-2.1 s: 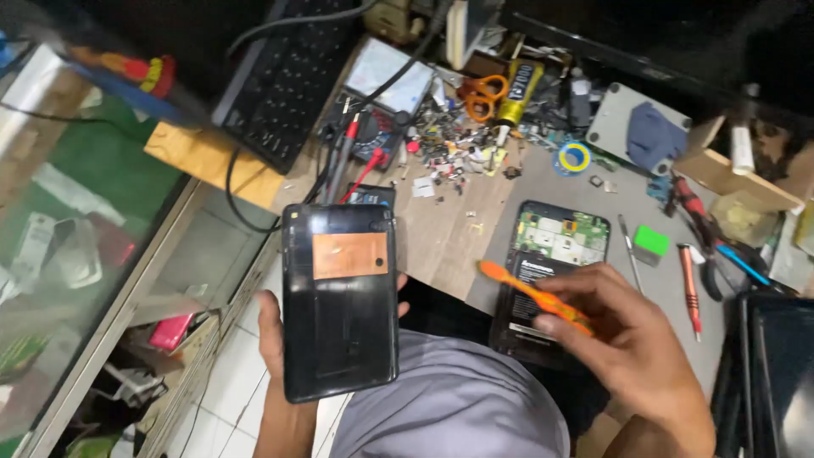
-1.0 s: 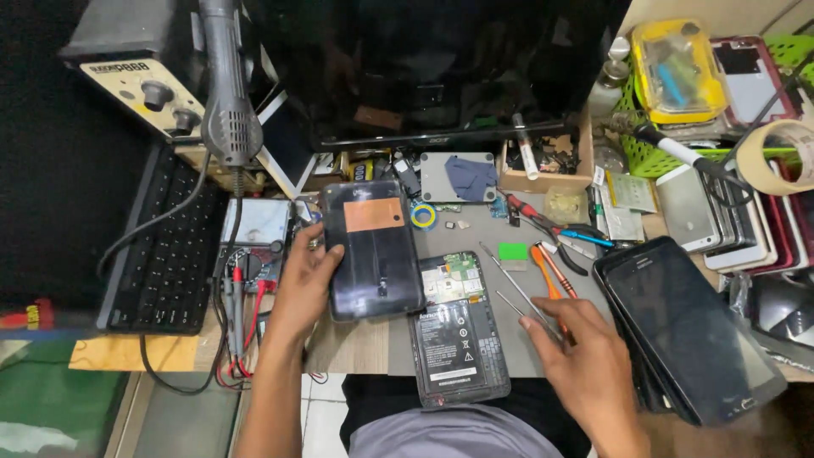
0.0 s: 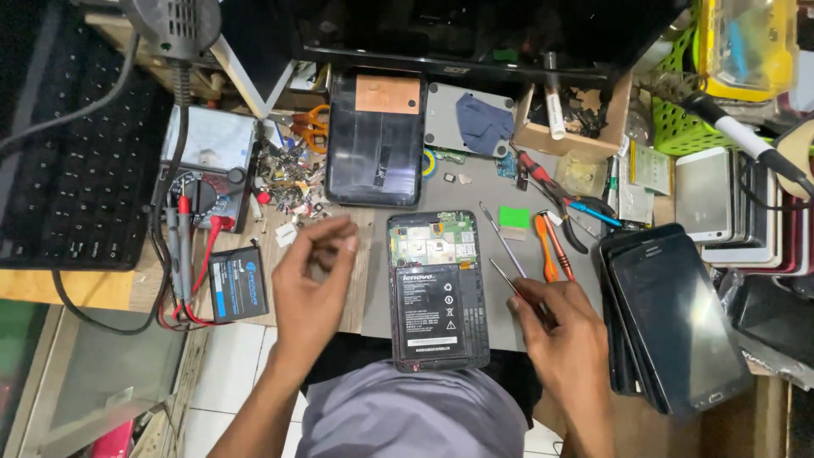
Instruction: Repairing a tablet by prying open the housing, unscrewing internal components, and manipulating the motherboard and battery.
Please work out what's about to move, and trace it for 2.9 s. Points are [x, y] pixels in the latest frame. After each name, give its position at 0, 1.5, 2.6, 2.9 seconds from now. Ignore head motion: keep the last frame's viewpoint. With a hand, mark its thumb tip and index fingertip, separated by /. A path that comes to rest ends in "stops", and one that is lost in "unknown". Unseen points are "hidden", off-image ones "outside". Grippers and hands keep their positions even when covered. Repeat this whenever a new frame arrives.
opened tablet with exposed motherboard and battery: [438, 290] [437, 314] [449, 305] [444, 293]
left hand: [351, 243]/[347, 222] [402, 320]/[382, 267] [444, 298]/[465, 265] [472, 352]/[485, 241]
right hand: [516, 302]/[516, 285] [485, 392]/[483, 341] [542, 310]/[542, 301] [543, 307]/[544, 300]

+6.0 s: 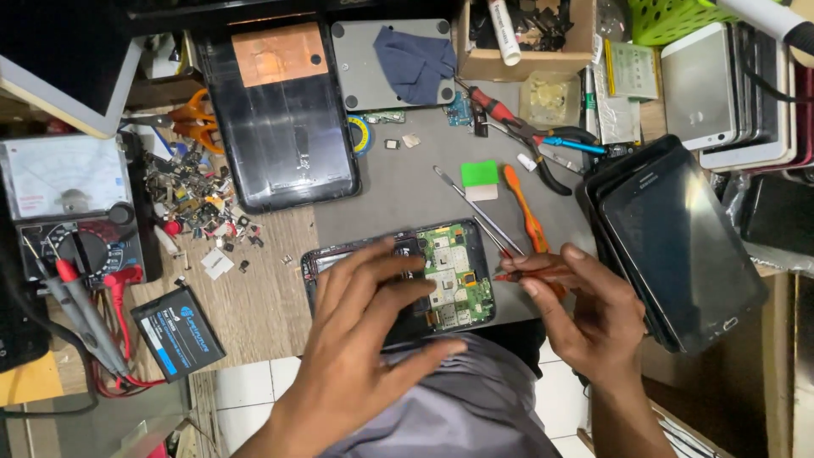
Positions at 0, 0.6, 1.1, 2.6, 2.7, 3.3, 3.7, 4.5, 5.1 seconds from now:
copper and red precision screwdriver: [534, 272] [524, 272] [525, 269] [535, 262] [545, 254] [541, 251] [524, 224] [522, 242] [503, 243]
left hand: [461, 353]/[430, 291] [468, 329]/[462, 260] [469, 329]/[471, 262] [467, 328]/[446, 237] [466, 328]/[446, 237] [463, 331]/[460, 222] [460, 336]/[469, 212] [463, 333]/[459, 252] [460, 334]/[457, 263]
right hand: [530, 290]/[565, 249] [517, 292]/[546, 255] [515, 289]/[547, 252] [528, 277]/[568, 232] [537, 269]/[582, 222] [526, 257]/[530, 217] [532, 236]/[518, 198] [513, 257]/[559, 218] [489, 255]/[520, 226]

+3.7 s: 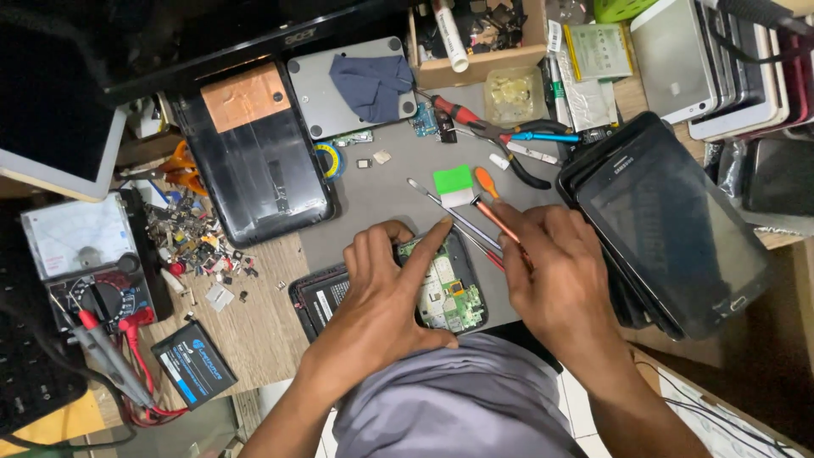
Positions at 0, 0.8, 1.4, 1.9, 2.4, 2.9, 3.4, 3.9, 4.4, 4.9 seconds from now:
copper and red precision screwdriver: [504, 226] [492, 247] [474, 250] [483, 250] [464, 254] [460, 258] [461, 255] [473, 261] [479, 252] [481, 260]
left hand: [456, 343]/[445, 221] [455, 341]/[438, 262] [452, 342]/[439, 272] [449, 343]/[434, 274] [452, 341]/[439, 274] [453, 342]/[439, 273] [454, 344]/[441, 272] [466, 332]/[439, 278] [445, 278]/[440, 274] [449, 277]/[444, 270]
right hand: [513, 238]/[491, 202] [489, 262]/[520, 221] [467, 263]/[484, 234] [469, 265]/[494, 231] [456, 265]/[462, 255] [451, 268]/[453, 258] [473, 271]/[455, 240] [460, 275]/[459, 250] [479, 264]/[476, 233] [476, 272]/[469, 248]

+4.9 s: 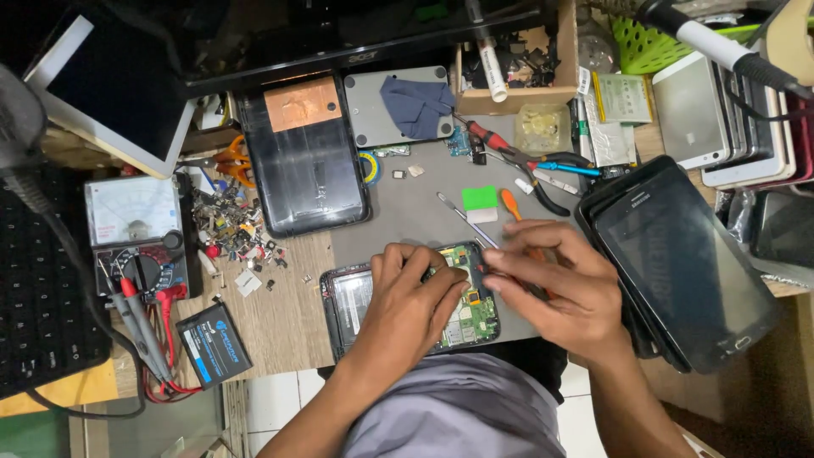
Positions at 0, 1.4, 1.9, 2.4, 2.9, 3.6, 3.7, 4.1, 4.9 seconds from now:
copper and red precision screwdriver: [502, 268] [502, 263] [500, 264] [499, 263] [498, 268] [498, 267] [497, 267] [499, 264] [507, 285]
left hand: [468, 285]/[463, 278] [474, 284]/[473, 266] [473, 284]/[473, 266] [473, 284]/[474, 266] [472, 283]/[472, 266] [474, 284]/[473, 267] [472, 284]/[474, 267] [472, 282]/[474, 265] [441, 295]/[451, 294]
right hand: [496, 279]/[493, 256] [505, 266]/[510, 239] [503, 268]/[507, 239] [501, 266]/[506, 239] [499, 270]/[494, 253] [499, 274]/[500, 257] [492, 277]/[492, 256] [501, 271]/[511, 249] [504, 290]/[519, 268]

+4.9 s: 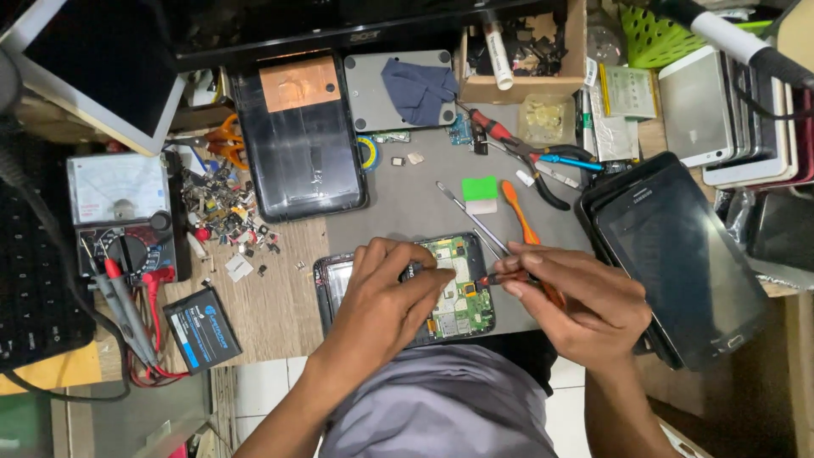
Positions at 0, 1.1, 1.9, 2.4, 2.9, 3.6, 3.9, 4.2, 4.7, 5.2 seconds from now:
opened tablet with exposed motherboard and battery: [404, 293] [401, 294] [404, 291] [404, 297] [386, 303] [378, 308] [379, 307] [386, 307] [423, 313] [421, 316]
copper and red precision screwdriver: [507, 277] [502, 259] [505, 240] [483, 250] stops
metal pry tool with red grip: hidden [505, 272] [505, 272] hidden hidden hidden hidden hidden [517, 282] [526, 275]
left hand: [439, 286]/[450, 286] [447, 281]/[449, 250] [445, 355]/[444, 223] [447, 359]/[444, 229] [407, 251]/[396, 243] [406, 243]/[408, 229] [405, 246]/[403, 196] [407, 241]/[409, 201] [420, 252]/[417, 222] [417, 253]/[417, 227]
right hand: [504, 282]/[521, 261] [513, 262]/[504, 220] [504, 265]/[499, 240] [468, 284]/[480, 250] [429, 254]/[431, 228] [432, 249]/[421, 227] [431, 250]/[425, 227] [438, 250]/[438, 227] [520, 300]/[526, 283] [539, 303]/[542, 291]

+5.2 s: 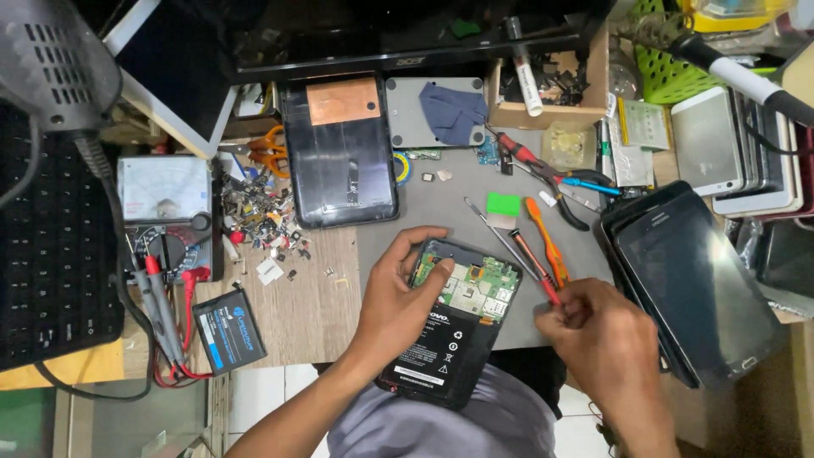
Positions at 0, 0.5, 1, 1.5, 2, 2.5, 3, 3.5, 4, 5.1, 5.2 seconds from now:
metal pry tool with red grip: [548, 290] [539, 260] [522, 258] [515, 257] [507, 229] [486, 218] [486, 216] [482, 216] [491, 219] stops
right hand: [558, 318]/[561, 307] [502, 265]/[516, 256] [482, 261]/[491, 254] [485, 264]/[487, 263] [493, 253]/[479, 241] [493, 249]/[472, 239] [480, 245]/[474, 238] [472, 243]/[475, 235] [482, 250]/[476, 241] stops

